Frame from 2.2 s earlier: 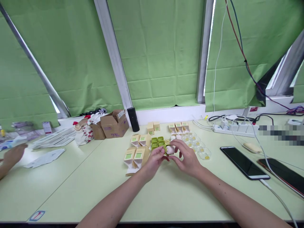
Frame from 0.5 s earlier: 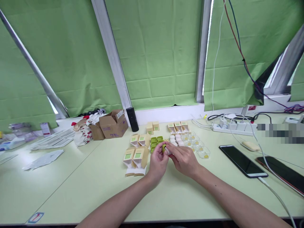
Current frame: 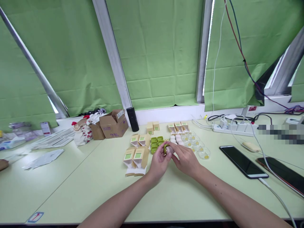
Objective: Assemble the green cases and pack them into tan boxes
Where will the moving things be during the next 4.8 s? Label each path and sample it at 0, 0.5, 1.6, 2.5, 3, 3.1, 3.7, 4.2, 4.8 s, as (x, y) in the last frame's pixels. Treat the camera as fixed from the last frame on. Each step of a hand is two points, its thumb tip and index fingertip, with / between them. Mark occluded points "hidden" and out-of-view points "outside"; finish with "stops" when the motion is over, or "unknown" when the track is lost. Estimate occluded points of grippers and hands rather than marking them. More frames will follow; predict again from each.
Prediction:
left hand: (172, 152)/(168, 142) (172, 150)/(170, 144) (171, 150)/(169, 144) (166, 148)/(164, 141) (164, 152)/(169, 142) (164, 152)/(172, 143) (166, 152)/(170, 142) (168, 152)/(167, 142) (163, 143)/(166, 145)
right hand: (172, 152)/(166, 143) (170, 153)/(165, 147) (171, 152)/(166, 148) (172, 150)/(172, 141) (173, 146)/(172, 140) (173, 145)/(171, 141) (174, 145)/(170, 147) (173, 146)/(172, 152) (191, 142)/(194, 146)

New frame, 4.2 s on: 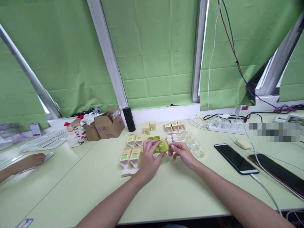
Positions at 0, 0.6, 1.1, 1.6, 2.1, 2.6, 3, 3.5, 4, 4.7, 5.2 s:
green case lid with white insert: (163, 147) (160, 145) (159, 145) (159, 145) (159, 145) (159, 145) (157, 144) (157, 144) (157, 145) (159, 146) (160, 146)
clear plastic case base: (199, 152) hidden hidden (193, 155) (193, 156) (187, 149) (170, 140) (165, 147) stops
left hand: (164, 152)/(163, 142) (159, 143)/(162, 145) (158, 142)/(161, 144) (157, 142)/(161, 144) (157, 142)/(161, 143) (157, 142)/(161, 144) (154, 140)/(159, 142) (154, 140)/(158, 143) (155, 141)/(158, 144) (157, 142)/(159, 144) (159, 143)/(162, 146)
right hand: (169, 145)/(168, 151) (187, 142)/(189, 146) (191, 147)/(193, 150) (189, 146)/(188, 149) (198, 160)/(195, 151) (187, 155)/(186, 146) (173, 137)/(172, 139) (169, 148)/(166, 143) (166, 150)/(167, 143) (170, 146)/(168, 142) (168, 147)/(167, 144)

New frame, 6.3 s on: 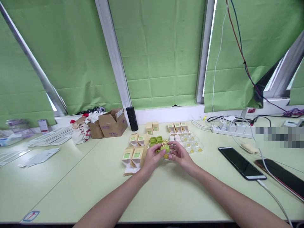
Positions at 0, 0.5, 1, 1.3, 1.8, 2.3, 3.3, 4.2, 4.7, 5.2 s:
green case lid with white insert: (165, 148) (166, 147) (167, 147) (169, 146) (172, 145) (172, 144) (168, 146) (167, 149) (170, 156) (171, 157)
clear plastic case base: (167, 154) (167, 153) (168, 152) (169, 150) (172, 147) (173, 146) (170, 148) (168, 152) (171, 160) (171, 161)
left hand: (168, 150)/(166, 145) (166, 148)/(164, 143) (168, 150)/(166, 144) (169, 150)/(165, 143) (167, 150)/(166, 144) (167, 151)/(168, 145) (170, 151)/(166, 141) (170, 157)/(167, 147) (173, 163)/(172, 154) (173, 165)/(170, 151)
right hand: (168, 156)/(168, 145) (168, 152)/(169, 144) (170, 150)/(169, 145) (172, 149)/(171, 144) (176, 145)/(174, 140) (177, 145)/(174, 140) (168, 153)/(174, 139) (179, 142)/(180, 139) (177, 143)/(177, 143) (177, 144)/(177, 146)

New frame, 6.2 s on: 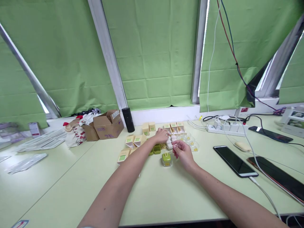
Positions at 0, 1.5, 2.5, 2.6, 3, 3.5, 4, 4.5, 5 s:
tan box with green label: (167, 129) (167, 132) (171, 140) (170, 143) (163, 152) (161, 153) (152, 136) (159, 142) (160, 144)
left hand: (168, 137)/(171, 137) (160, 157)/(169, 148) (165, 150)/(163, 137) (161, 150)/(162, 138) (154, 151)/(159, 147) (162, 159)/(157, 148) (154, 147)/(151, 137) (155, 146)/(150, 137) (156, 146)/(152, 141)
right hand: (171, 144)/(172, 145) (175, 136)/(172, 135) (168, 148)/(169, 137) (168, 150)/(169, 136) (170, 149)/(170, 139) (169, 149)/(169, 140) (169, 150)/(169, 140) (169, 152)/(167, 141) (168, 154)/(163, 145)

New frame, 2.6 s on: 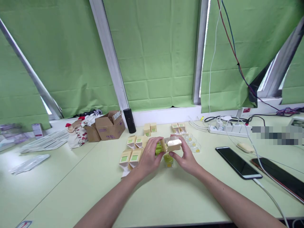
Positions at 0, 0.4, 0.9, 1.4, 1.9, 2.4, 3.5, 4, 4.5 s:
tan box with green label: (172, 144) (165, 153) (164, 154) (154, 137) (161, 143) (162, 145) stops
left hand: (163, 151)/(164, 139) (156, 152)/(162, 148) (164, 160)/(159, 150) (156, 148)/(153, 138) (157, 147)/(152, 138) (158, 147)/(154, 142) (161, 152)/(160, 144) (162, 152)/(161, 146) (163, 153)/(162, 147)
right hand: (170, 151)/(171, 137) (172, 150)/(172, 140) (171, 150)/(171, 141) (171, 151)/(171, 141) (171, 153)/(169, 142) (170, 155)/(165, 146) stops

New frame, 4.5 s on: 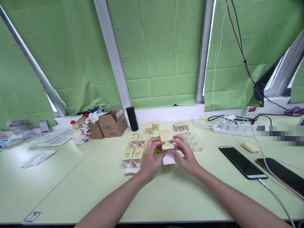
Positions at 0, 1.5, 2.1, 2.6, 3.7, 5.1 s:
tan box with green label: (167, 143) (166, 142) (166, 143) (165, 143) (166, 143) (164, 137)
left hand: (166, 151)/(165, 145) (165, 152)/(163, 141) (165, 151)/(163, 143) (165, 150)/(162, 143) (166, 151)/(163, 144) (163, 149)/(159, 138)
right hand: (173, 149)/(170, 143) (174, 150)/(169, 143) (173, 152)/(168, 144) (172, 154)/(168, 145) (172, 151)/(169, 144) (169, 157)/(166, 142)

